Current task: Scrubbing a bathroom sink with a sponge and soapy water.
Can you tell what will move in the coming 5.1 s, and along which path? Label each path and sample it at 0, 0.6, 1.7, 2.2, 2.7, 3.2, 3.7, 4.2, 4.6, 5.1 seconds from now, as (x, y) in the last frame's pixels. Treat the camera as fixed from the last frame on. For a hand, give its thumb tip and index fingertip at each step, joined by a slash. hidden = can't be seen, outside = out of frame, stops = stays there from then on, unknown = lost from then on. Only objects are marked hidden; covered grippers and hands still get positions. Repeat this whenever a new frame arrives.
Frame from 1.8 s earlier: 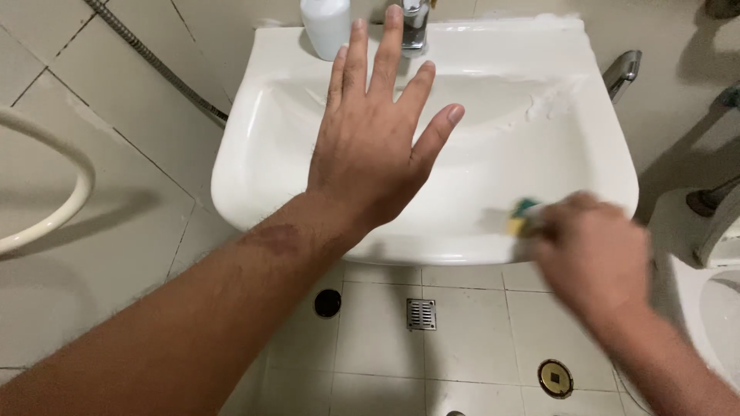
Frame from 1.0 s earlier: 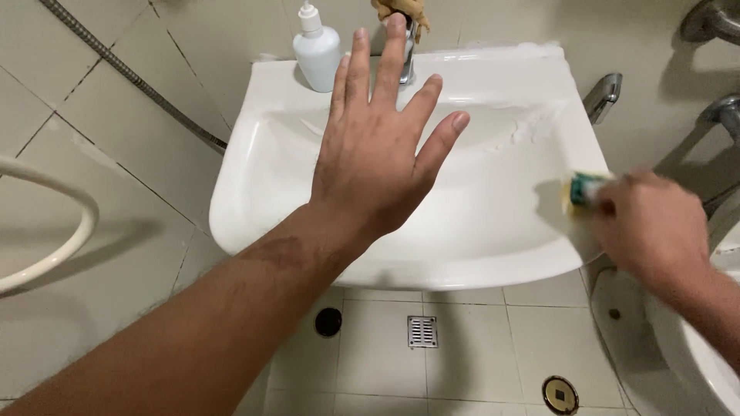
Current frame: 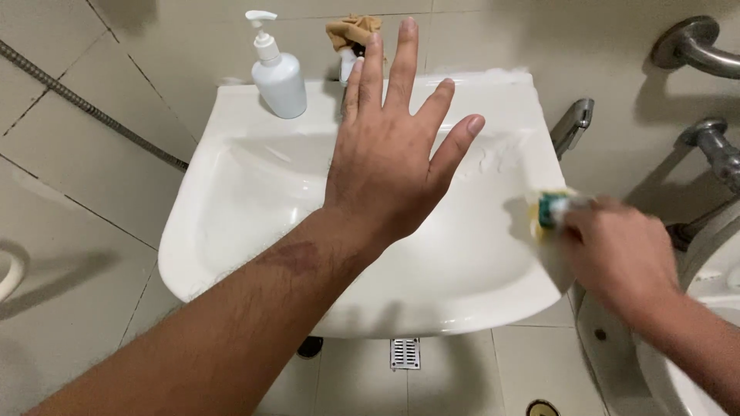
yellow and green scrub sponge: (550, 214) (545, 172) (488, 266) (501, 221) (477, 285) (351, 348) (471, 330) (307, 334) (429, 285) (366, 244)
left hand: (471, 123)/(441, 85) (469, 94)/(439, 62) (462, 104)/(429, 74) (452, 120)/(422, 89) (431, 148)/(400, 110) (397, 214)/(367, 154) (278, 280)/(262, 204) (279, 242)/(266, 183) (302, 207)/(288, 167) (319, 180)/(301, 149)
right hand: (568, 240)/(574, 233) (562, 197)/(570, 182) (497, 265)/(512, 264) (517, 235)/(528, 219) (494, 296)/(508, 294) (389, 369)/(377, 342) (484, 342)/(489, 331) (336, 336)/(318, 328) (440, 295)/(448, 290) (368, 254)/(375, 249)

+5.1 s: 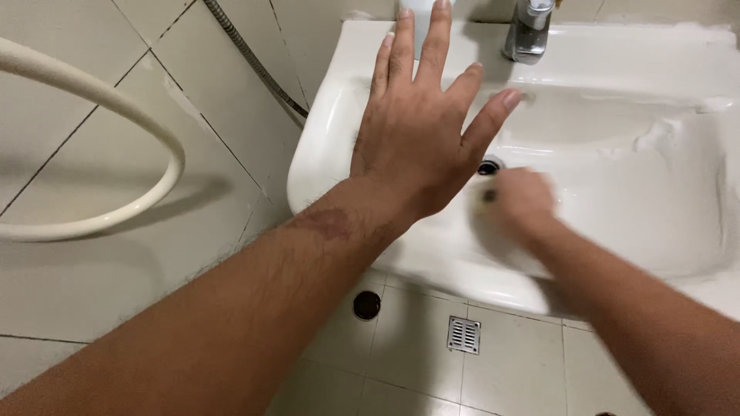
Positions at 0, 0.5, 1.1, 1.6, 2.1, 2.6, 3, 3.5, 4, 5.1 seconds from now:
yellow and green scrub sponge: (488, 199) (474, 247) (415, 217) (468, 174) (465, 165) (458, 168) (464, 221) (466, 221) (535, 220) (586, 187)
left hand: (509, 101)/(472, 71) (517, 80)/(482, 52) (478, 70)/(444, 46) (440, 69)/(411, 48) (411, 79)/(384, 56) (396, 89)/(373, 68) (400, 93)/(378, 69) (444, 102)/(419, 76) (506, 109)/(473, 80) (557, 63)/(519, 46)
right hand: (489, 210)/(497, 205) (492, 247)/(501, 248) (437, 218)/(432, 212) (478, 185)/(484, 179) (479, 173)/(483, 170) (474, 178)/(478, 173) (482, 236)/(491, 232) (490, 230)/(491, 225) (552, 224)/(544, 220) (609, 200)/(609, 194)

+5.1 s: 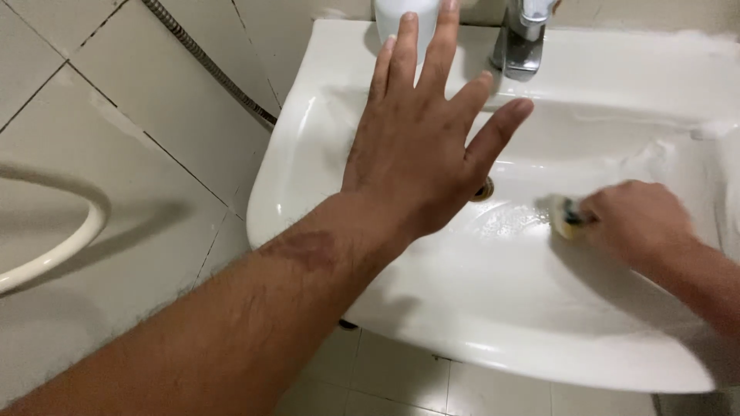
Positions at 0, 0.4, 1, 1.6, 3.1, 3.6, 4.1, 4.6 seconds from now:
yellow and green scrub sponge: (567, 216) (498, 260) (404, 226) hidden (406, 173) (448, 194) (336, 211) (391, 212)
left hand: (520, 114)/(483, 81) (487, 113)/(453, 79) (425, 98)/(391, 45) (349, 104)/(320, 54) (354, 94)/(333, 57) (328, 96)/(309, 61) (325, 88)/(303, 57) (343, 83)/(316, 50)
right hand: (591, 232)/(591, 225) (511, 265)/(521, 268) (424, 227)/(424, 232) (360, 209)/(373, 212) (415, 183)/(417, 181) (462, 212)/(455, 201) (351, 213)/(347, 209) (286, 147)/(305, 139)

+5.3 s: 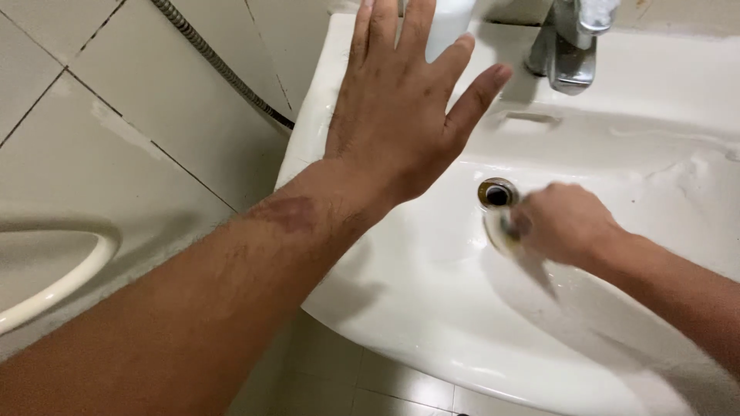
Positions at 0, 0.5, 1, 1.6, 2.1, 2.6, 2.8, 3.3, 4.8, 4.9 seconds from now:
yellow and green scrub sponge: (504, 229) (574, 290) (599, 247) (574, 229) (595, 207) (645, 236) (596, 192) (638, 204) (619, 179) (574, 181)
left hand: (502, 79)/(461, 40) (621, 94)/(574, 33) outside (501, 136)/(527, 113) (456, 145)/(453, 167) (399, 170)/(395, 185) (398, 168)/(397, 184) (435, 160)/(398, 135) (436, 134)/(393, 86) (438, 135)/(394, 91)
right hand: (514, 244)/(524, 246) (574, 297)/(587, 301) (605, 267)/(639, 286) (592, 242)/(585, 235) (609, 220)/(616, 213) (658, 260)/(674, 252) (609, 205)/(619, 198) (649, 224)/(669, 231) (637, 187)/(626, 181) (605, 191)/(594, 183)

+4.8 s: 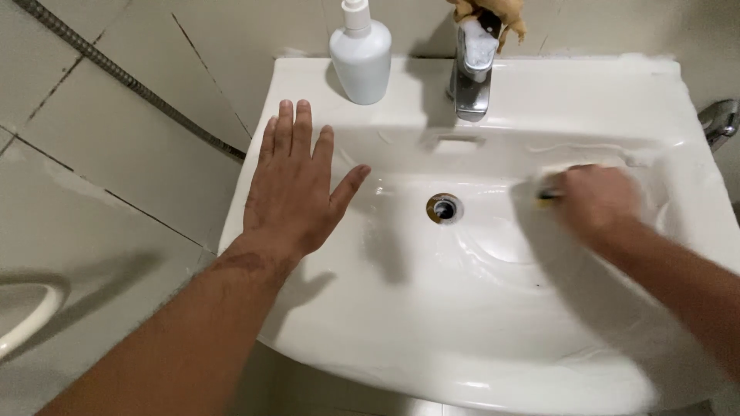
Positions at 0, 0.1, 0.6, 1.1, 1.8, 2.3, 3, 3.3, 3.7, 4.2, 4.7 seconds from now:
yellow and green scrub sponge: (547, 191) (509, 195) (579, 191) (599, 176) (558, 155) (438, 153) (529, 201) (565, 267) (553, 286) (536, 278) (548, 222)
left hand: (363, 168)/(324, 126) (365, 169)/(325, 130) (371, 166)/(334, 124) (378, 158)/(341, 100) (372, 153)/(336, 96) (355, 150)/(317, 98) (382, 153)/(347, 107) (408, 156)/(370, 108) (435, 158)/(398, 109) (464, 149)/(421, 96) (420, 153)/(378, 100)
right hand: (562, 197)/(553, 191) (536, 202)/(527, 195) (606, 211)/(600, 194) (612, 198)/(627, 190) (525, 154)/(519, 157) (460, 153)/(450, 158) (535, 207)/(539, 200) (563, 301)/(572, 278) (570, 312)/(580, 304) (550, 293)/(557, 283) (580, 243)/(572, 221)

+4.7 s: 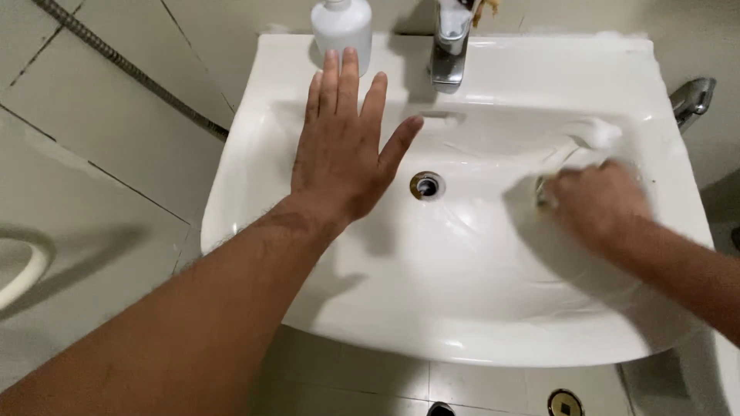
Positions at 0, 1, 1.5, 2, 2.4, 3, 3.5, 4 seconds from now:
yellow and green scrub sponge: (542, 194) (357, 221) (506, 227) (357, 201) (307, 261) (334, 231) (353, 210) (415, 227)
left hand: (418, 121)/(376, 73) (334, 148)/(298, 109) (324, 150)/(291, 112) (318, 146)/(285, 109) (296, 142)/(266, 109) (280, 140)/(249, 108) (277, 144)/(250, 116) (308, 147)/(278, 117)
right hand: (573, 212)/(565, 193) (380, 229)/(378, 230) (523, 243)/(525, 234) (380, 208)/(378, 214) (329, 268)/(324, 258) (268, 200)/(274, 197) (370, 217)/(375, 221) (432, 237)/(434, 238)

